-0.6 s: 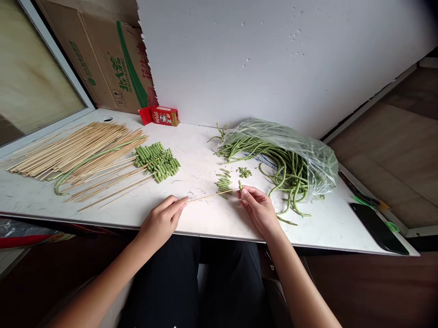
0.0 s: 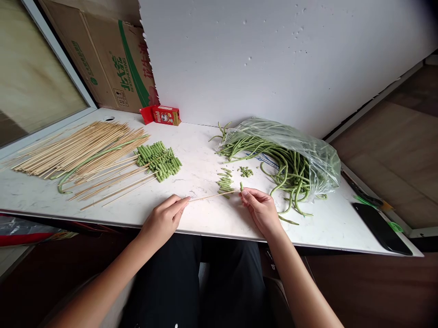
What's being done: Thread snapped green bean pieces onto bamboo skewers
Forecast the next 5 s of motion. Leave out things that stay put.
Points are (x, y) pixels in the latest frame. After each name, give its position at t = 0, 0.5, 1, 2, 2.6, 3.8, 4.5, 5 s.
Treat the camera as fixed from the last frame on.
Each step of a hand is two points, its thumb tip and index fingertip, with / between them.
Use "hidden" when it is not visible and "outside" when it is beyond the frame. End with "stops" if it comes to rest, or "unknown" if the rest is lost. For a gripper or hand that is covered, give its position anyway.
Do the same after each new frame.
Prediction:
bamboo skewer: (203, 198) (203, 199) (204, 198) (204, 203) (208, 207) (196, 193) (197, 195) (200, 196)
green bean piece: (242, 189) (241, 190) (242, 191) (231, 197) (217, 203) (204, 190) (204, 191) (206, 195)
green bean piece: (224, 195) (224, 195) (224, 195) (224, 195) (224, 195) (224, 195) (238, 183) (238, 184)
left hand: (182, 206)/(192, 199) (180, 207)/(193, 199) (181, 206)/(193, 199) (171, 212)/(189, 209) (179, 211)/(194, 210) (178, 203)/(185, 201) (179, 204)/(187, 201) (181, 205)/(189, 201)
right hand: (243, 192)/(241, 191) (242, 194)/(240, 193) (243, 192)/(240, 193) (230, 200)/(230, 201) (217, 207)/(217, 208) (228, 198)/(228, 196) (240, 185)/(234, 186) (241, 185)/(235, 187)

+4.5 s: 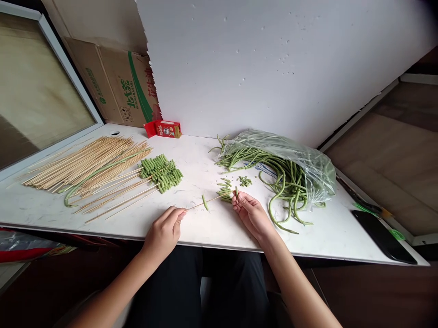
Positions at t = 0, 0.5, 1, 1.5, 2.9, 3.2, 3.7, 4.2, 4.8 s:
bamboo skewer: (198, 206) (201, 207) (201, 207) (201, 207) (200, 208) (201, 209) (200, 209) (201, 210) (203, 213)
green bean piece: (205, 202) (207, 206) (207, 205) (207, 205) (207, 206) (207, 207) (207, 207) (208, 209) (210, 210)
green bean piece: (237, 193) (237, 194) (236, 195) (236, 195) (236, 197) (237, 198) (236, 199) (236, 200) (224, 207)
right hand: (239, 196)/(233, 197) (240, 196)/(234, 198) (239, 197)/(235, 198) (239, 196)/(235, 197) (238, 197)/(237, 198) (237, 199)/(237, 200) (238, 198)/(236, 200) (237, 200)/(236, 203) (223, 208)/(225, 212)

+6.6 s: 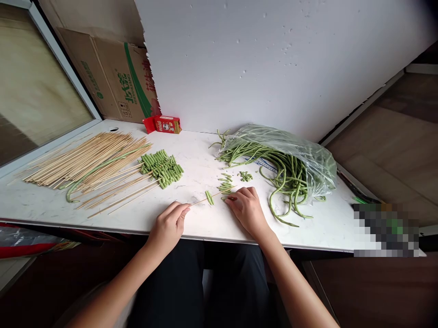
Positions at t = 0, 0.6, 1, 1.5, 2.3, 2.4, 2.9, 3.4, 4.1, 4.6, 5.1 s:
green bean piece: (227, 196) (242, 189) (237, 189) (237, 187) (239, 189) (238, 189) (238, 190) (238, 191) stops
right hand: (228, 199)/(226, 197) (242, 190)/(240, 186) (239, 192)/(234, 189) (241, 190)/(236, 189) (240, 193)/(239, 190) (239, 194)/(238, 191) (241, 192)/(238, 192) (238, 193)/(237, 194) (238, 195)/(236, 196) stops

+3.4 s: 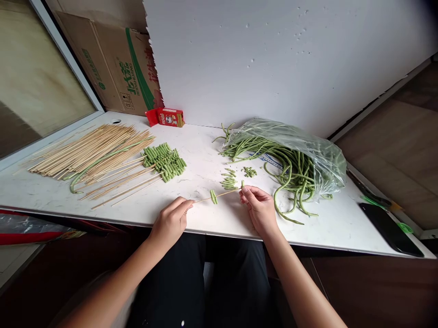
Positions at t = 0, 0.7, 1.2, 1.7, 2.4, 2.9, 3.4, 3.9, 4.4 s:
green bean piece: (242, 187) (242, 187) (241, 188) (241, 189) (241, 191) (225, 195) (219, 199) (217, 194) (217, 193)
right hand: (243, 189)/(241, 189) (242, 190)/(240, 191) (241, 190)/(239, 191) (242, 192)/(240, 189) (241, 193)/(240, 192) (224, 199)/(224, 202) (218, 202)/(219, 206) (230, 198)/(231, 193) (238, 192)/(233, 190)

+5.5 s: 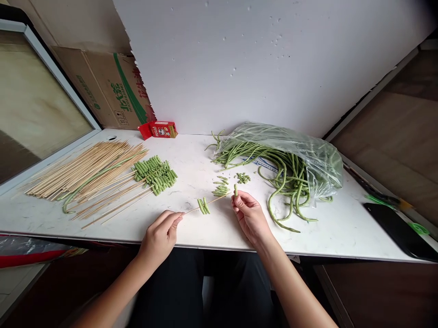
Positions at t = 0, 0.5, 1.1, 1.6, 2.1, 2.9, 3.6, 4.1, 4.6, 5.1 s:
bamboo skewer: (196, 209) (197, 209) (196, 210) (196, 209) (196, 210) (196, 210) (196, 211) (196, 212) (198, 212) (194, 198)
green bean piece: (201, 207) (201, 207) (201, 208) (201, 207) (201, 208) (201, 208) (201, 209) (201, 210) (202, 211) (200, 194)
green bean piece: (203, 206) (203, 206) (203, 207) (203, 206) (204, 207) (204, 206) (204, 208) (203, 209) (205, 211) (203, 193)
green bean piece: (206, 205) (206, 205) (206, 206) (207, 205) (207, 206) (206, 205) (206, 207) (206, 208) (207, 210) (205, 192)
green bean piece: (236, 191) (232, 195) (230, 193) (231, 192) (232, 193) (231, 196) (228, 196) (220, 203) (208, 209) (208, 191)
left hand: (178, 219)/(186, 215) (178, 218)/(186, 215) (177, 219)/(186, 214) (177, 218)/(186, 214) (176, 219)/(185, 215) (176, 219)/(185, 216) (175, 219)/(186, 215) (174, 220)/(185, 217) (175, 221)/(186, 216) (178, 204)/(185, 204)
right hand: (235, 197)/(234, 193) (234, 195)/(229, 195) (234, 194)/(231, 192) (234, 196)/(232, 192) (232, 196)/(233, 194) (233, 196)/(232, 194) (229, 198)/(228, 198) (218, 204)/(218, 207) (208, 209)/(208, 212) (227, 193)/(227, 191)

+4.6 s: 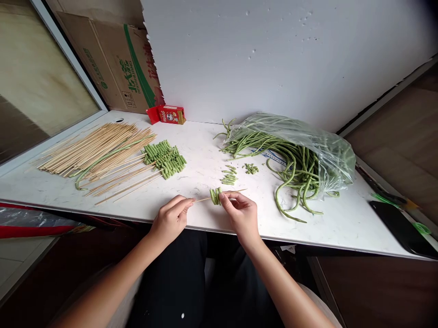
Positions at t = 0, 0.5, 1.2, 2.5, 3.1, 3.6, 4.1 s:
bamboo skewer: (208, 198) (205, 183) (204, 179) (209, 183) (212, 186) stops
green bean piece: (212, 197) (211, 181) (211, 176) (215, 181) (218, 186) stops
green bean piece: (215, 197) (214, 180) (213, 176) (218, 181) (221, 185) stops
green bean piece: (217, 196) (217, 179) (216, 175) (221, 180) (223, 185) stops
green bean piece: (220, 194) (219, 178) (218, 174) (223, 179) (226, 184) stops
green bean piece: hidden hidden (229, 179) (254, 176) (250, 177) (249, 177) (249, 181)
left hand: (186, 204)/(197, 201) (189, 189)/(196, 189) (189, 185)/(195, 186) (191, 189)/(199, 187) (191, 192)/(201, 189) (188, 193)/(202, 190) (186, 193)/(200, 191)
right hand: (221, 195)/(220, 197) (238, 181)/(237, 179) (233, 183)/(229, 186) (251, 181)/(250, 177) (251, 181)/(249, 179) (249, 183)/(250, 179) (247, 184)/(248, 182)

